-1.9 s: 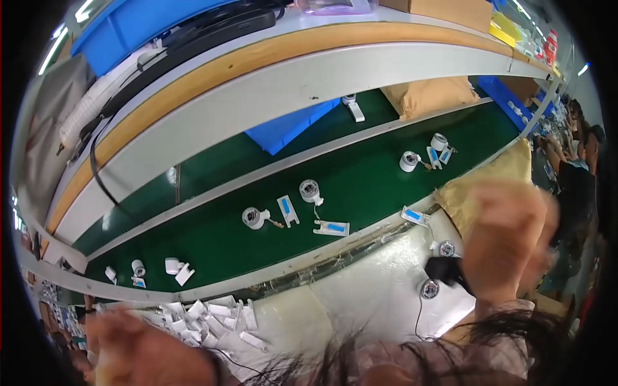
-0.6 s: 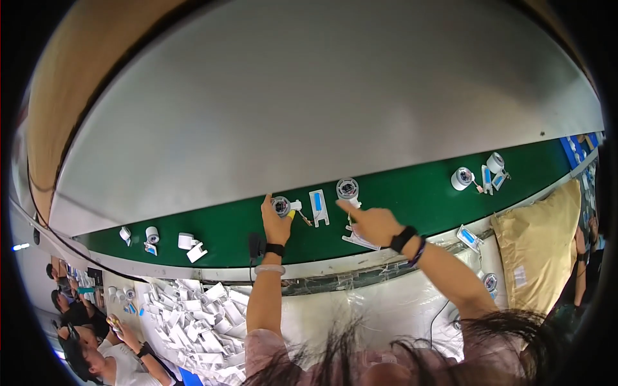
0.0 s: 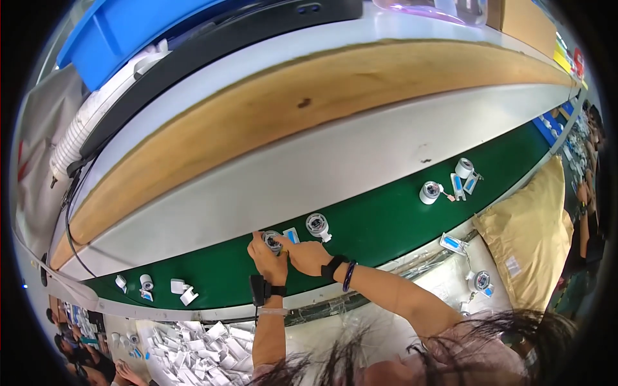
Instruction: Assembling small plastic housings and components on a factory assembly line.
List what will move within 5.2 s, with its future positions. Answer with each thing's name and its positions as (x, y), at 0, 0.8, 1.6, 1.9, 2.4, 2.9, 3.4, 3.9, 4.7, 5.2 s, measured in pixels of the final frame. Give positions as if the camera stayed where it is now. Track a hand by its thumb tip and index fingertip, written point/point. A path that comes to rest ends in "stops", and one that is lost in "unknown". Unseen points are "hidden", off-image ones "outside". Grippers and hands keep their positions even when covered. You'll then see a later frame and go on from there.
white round lamp head wired to a battery bracket: (277, 240) (256, 246) (236, 240) (236, 240) (236, 240) (236, 240) (236, 240) (219, 241) (334, 300) (350, 319)
white round lamp head wired to a battery bracket: (320, 230) (311, 246) (309, 239) (302, 247) (290, 256) (300, 273) (346, 340) (364, 338) (374, 340) (385, 353)
left hand: (282, 248)/(255, 229) (253, 260)/(231, 245) (303, 249)/(300, 243) (288, 249)/(287, 243) (294, 263)/(284, 248) (313, 277)/(301, 257) (332, 327)/(338, 306) (249, 247)/(235, 237) (340, 342)/(349, 329) (342, 361)/(353, 356)
right hand: (293, 258)/(276, 240) (323, 274)/(318, 267) (375, 298)/(371, 288) (379, 239)/(381, 206) (414, 152)/(412, 149) (376, 206)/(363, 195) (364, 334)/(360, 329) (377, 337)/(376, 331) (385, 346)/(381, 340) (393, 329)/(389, 323)

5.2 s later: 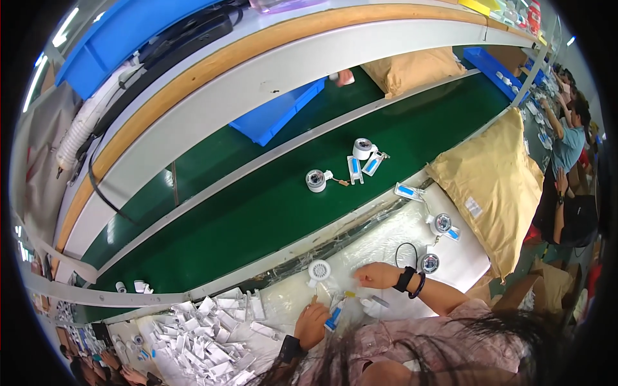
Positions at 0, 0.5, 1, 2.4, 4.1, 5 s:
white round lamp head wired to a battery bracket: (318, 280) (326, 293) stops
white round lamp head wired to a battery bracket: (332, 178) (326, 178) (318, 226) (335, 385) (336, 368) (342, 368)
left hand: (322, 321)/(330, 315) (304, 317)/(311, 308) (321, 283)/(298, 267) (332, 339)/(339, 318) (350, 340)/(340, 318) (350, 343)/(340, 320)
right hand: (360, 285)/(357, 280) (338, 194)/(338, 186) (318, 224)/(316, 230) (364, 338)/(360, 334) (361, 331)/(361, 334) (360, 334)/(359, 337)

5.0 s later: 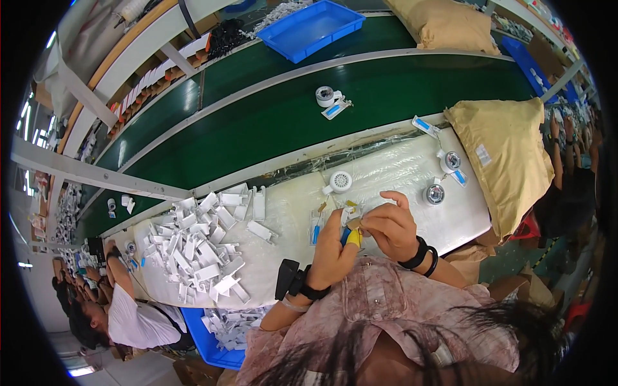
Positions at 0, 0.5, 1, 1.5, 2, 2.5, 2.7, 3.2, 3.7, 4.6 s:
white round lamp head wired to a battery bracket: (351, 230) (349, 228) (346, 225) (341, 221) (317, 183) (230, 118) (188, 150) stops
white round lamp head wired to a battery bracket: (330, 101) (330, 101) (330, 101) (330, 101) (330, 101) (330, 101) (271, 90) (286, 101) (310, 146) (330, 219)
left hand: (352, 238)/(346, 211) (345, 240)/(347, 214) (353, 236)/(350, 211) (349, 233)/(349, 213) (314, 183)/(320, 172) (247, 137)/(238, 129) (304, 134)/(297, 123) (310, 146)/(301, 136) (328, 170)/(328, 157) (336, 214)/(342, 201)
right hand: (365, 226)/(365, 224) (364, 226)/(365, 224) (365, 226)/(366, 223) (363, 227)/(362, 224) (365, 190)/(363, 183) (343, 137)/(335, 130) (324, 120)/(311, 113) (323, 135)/(319, 131) (345, 148)/(347, 159) (364, 208)/(364, 202)

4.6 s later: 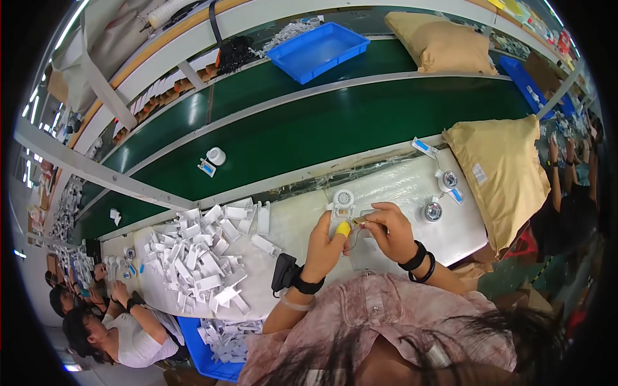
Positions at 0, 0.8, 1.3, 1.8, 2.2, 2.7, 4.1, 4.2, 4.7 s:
white round lamp head wired to a battery bracket: (342, 201) (342, 201) (342, 201) (342, 201) (342, 201) (332, 208) (321, 222) (318, 225) (327, 243)
white round lamp head wired to a battery bracket: (345, 227) (345, 222) (347, 225) (343, 216) (338, 202) (292, 143) (233, 148) stops
left hand: (342, 229)/(347, 216) (348, 244)/(349, 222) (351, 246)/(348, 222) (350, 237)/(349, 222) (341, 225)/(345, 220) (283, 147)/(288, 144) (333, 232)/(335, 214) (330, 234)/(331, 220) (332, 254)/(337, 235)
right hand: (368, 223)/(369, 218) (363, 231)/(362, 228) (362, 232)/(361, 227) (363, 232)/(362, 228) (358, 223)/(356, 219) (349, 217)/(343, 208) (335, 225)/(337, 223) (343, 232)/(339, 225) (357, 256)/(346, 258)

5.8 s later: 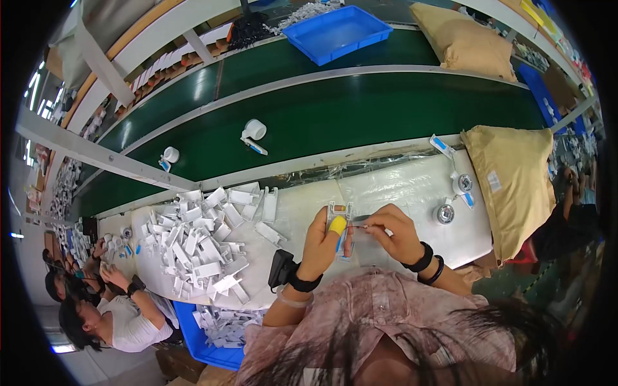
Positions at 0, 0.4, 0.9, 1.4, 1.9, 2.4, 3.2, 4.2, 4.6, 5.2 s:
white round lamp head wired to a battery bracket: (343, 225) (348, 222) (358, 226) (361, 226) (363, 224) (365, 221) (366, 208) (366, 205) (366, 207) (353, 185)
left hand: (339, 226)/(344, 210) (348, 235)/(351, 215) (357, 241)/(361, 225) (363, 240)/(358, 223) (361, 243)/(359, 225) (361, 231)/(363, 224) (360, 228)/(364, 217) (360, 234)/(360, 231) (359, 235)/(365, 232) (340, 200)/(346, 194)
right hand: (368, 235)/(367, 227) (371, 227)/(370, 219) (371, 234)/(371, 229) (371, 233)/(371, 231) (373, 232)/(373, 228) (372, 232)/(371, 229) (372, 229)/(371, 222) (370, 231)/(370, 230) (374, 238)/(368, 232) (366, 209)/(362, 201)

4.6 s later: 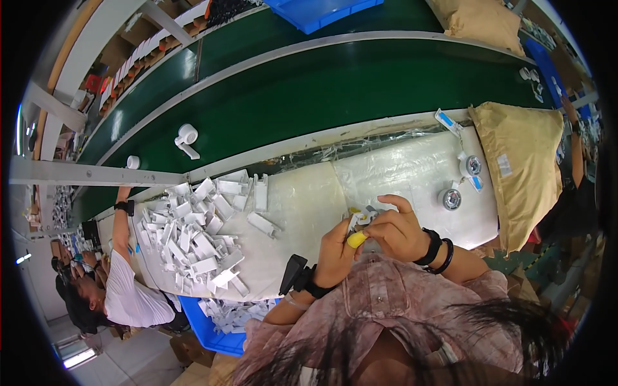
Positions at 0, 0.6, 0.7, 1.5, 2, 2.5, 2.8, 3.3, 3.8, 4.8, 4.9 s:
white round lamp head wired to a battery bracket: (362, 225) (346, 196) (334, 162) (311, 129) stops
white round lamp head wired to a battery bracket: hidden (362, 229) (362, 229) (350, 221) (349, 224) (366, 237) (374, 237) (378, 239) (377, 234) (372, 209) (370, 203)
left hand: (358, 230)/(364, 226) (335, 190)/(342, 182) (319, 163)/(319, 148) (351, 234)/(341, 221) (351, 231)/(341, 213) (357, 240)/(365, 218) (365, 248)/(374, 222) (372, 250)/(377, 227) (372, 245)/(371, 225) (358, 206)/(366, 199) (352, 194)/(359, 186)
right hand: (374, 235)/(367, 231) (364, 200)/(360, 193) (364, 193)/(360, 183) (361, 217)/(359, 211) (367, 219)/(367, 211) (381, 243)/(383, 239) (387, 247)/(391, 246) (386, 246)/(391, 243) (384, 243)/(388, 240) (389, 220)/(392, 214) (396, 213)/(399, 207)

